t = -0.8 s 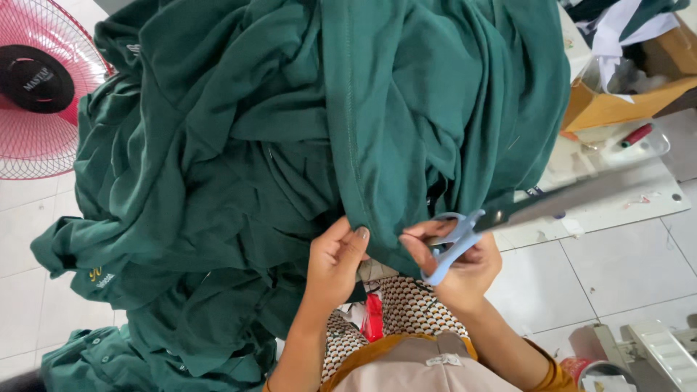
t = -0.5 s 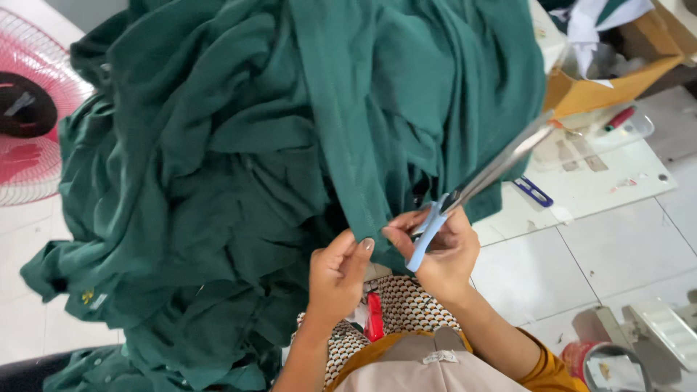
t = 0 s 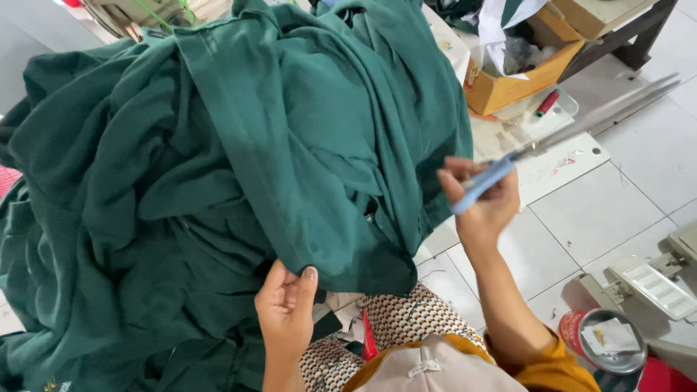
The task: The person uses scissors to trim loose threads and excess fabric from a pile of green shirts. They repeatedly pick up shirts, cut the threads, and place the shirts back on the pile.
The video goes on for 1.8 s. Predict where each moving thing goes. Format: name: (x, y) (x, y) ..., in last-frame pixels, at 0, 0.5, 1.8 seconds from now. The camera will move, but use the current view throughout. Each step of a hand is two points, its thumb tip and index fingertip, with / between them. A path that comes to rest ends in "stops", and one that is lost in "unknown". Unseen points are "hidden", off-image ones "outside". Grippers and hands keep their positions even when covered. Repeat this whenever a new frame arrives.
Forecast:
blue-handled scissors: (534, 148) (493, 115) (450, 257)
green shirt: (305, 158) (301, 150) (336, 165)
left hand: (311, 273)/(308, 247) (303, 265)/(297, 238) (262, 68)/(245, 80)
right hand: (440, 178)/(471, 173) (429, 148)/(455, 148) (387, 306)/(405, 294)

